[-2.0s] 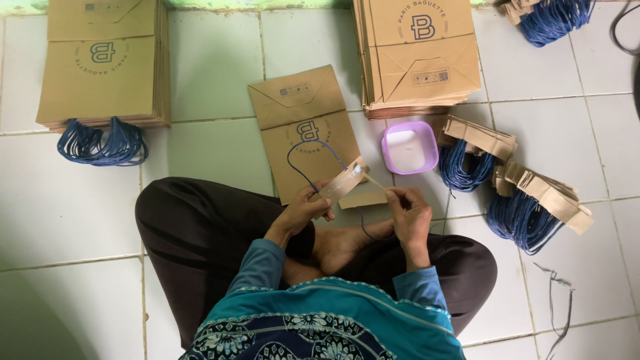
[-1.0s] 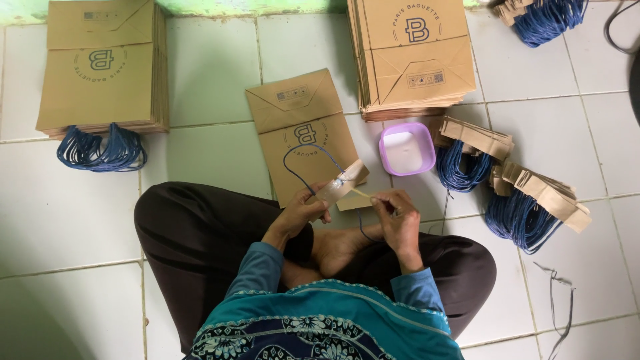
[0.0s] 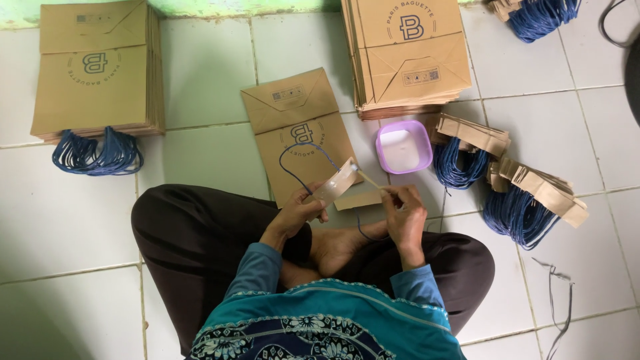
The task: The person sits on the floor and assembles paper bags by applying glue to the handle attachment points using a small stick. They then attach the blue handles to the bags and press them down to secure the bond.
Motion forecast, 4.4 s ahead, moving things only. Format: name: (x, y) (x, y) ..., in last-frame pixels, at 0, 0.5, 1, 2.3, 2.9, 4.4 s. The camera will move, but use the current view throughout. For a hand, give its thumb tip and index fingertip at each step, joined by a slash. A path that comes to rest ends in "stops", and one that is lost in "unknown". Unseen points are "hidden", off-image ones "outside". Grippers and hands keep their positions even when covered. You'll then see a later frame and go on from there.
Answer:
small wooden glue stick: (370, 180) (373, 181) (359, 191) (371, 182) (378, 179) (370, 179)
right hand: (385, 191)/(385, 188) (387, 192)/(388, 189) (373, 199)/(376, 198) (387, 192)/(387, 190) (392, 189)/(391, 187) (386, 187)/(386, 186)

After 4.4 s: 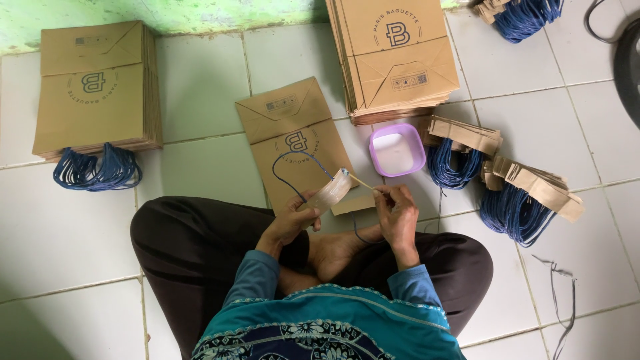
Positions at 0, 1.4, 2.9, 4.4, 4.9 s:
small wooden glue stick: (362, 183) (321, 220) (396, 163) (326, 226) (323, 224)
blue cord handle with paper strip: (329, 193) (323, 183) (315, 182) (334, 193) (333, 192)
left hand: (318, 214)/(323, 192) (303, 186)/(317, 179) (294, 180)/(313, 173) (314, 187)/(329, 182) (314, 187)/(329, 182)
right hand: (378, 190)/(378, 189) (336, 222)/(336, 222) (403, 170)/(404, 168) (341, 232)/(342, 229) (338, 230)/(338, 228)

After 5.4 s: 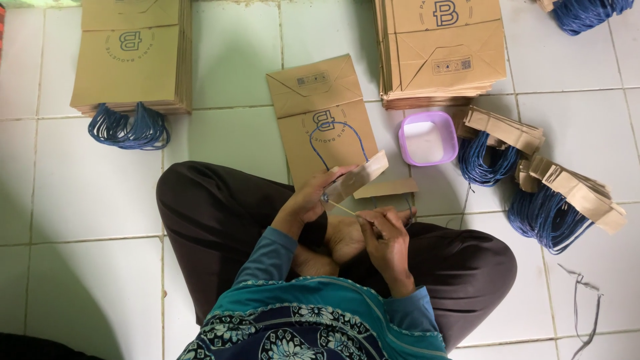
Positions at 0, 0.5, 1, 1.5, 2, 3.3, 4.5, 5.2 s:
small wooden glue stick: (343, 208) (342, 207) (343, 205) (349, 207) (349, 208) (351, 210) (360, 205) (385, 183)
right hand: (357, 216)/(358, 213) (358, 215)/(357, 212) (361, 214)/(358, 210) (367, 216)/(365, 213) (366, 219)/(361, 214) (366, 222)/(364, 218) (376, 214)/(375, 212) (401, 195)/(401, 199)

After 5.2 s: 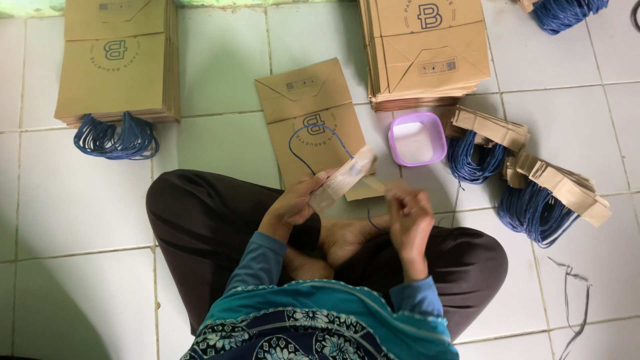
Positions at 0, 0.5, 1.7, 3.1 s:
small wooden glue stick: (376, 183) (419, 151) stops
blue cord handle with paper strip: (342, 179) (339, 156) (325, 180) (333, 166)
brown printed paper bag: (312, 123) (312, 123) (310, 106) (308, 105)
left hand: (324, 173)/(338, 169) (333, 176)/(341, 154) (312, 158)/(312, 156) (310, 160)/(311, 157)
right hand: (392, 194)/(392, 198) (399, 158)/(382, 157) (350, 194)/(352, 191) (365, 172)/(364, 169)

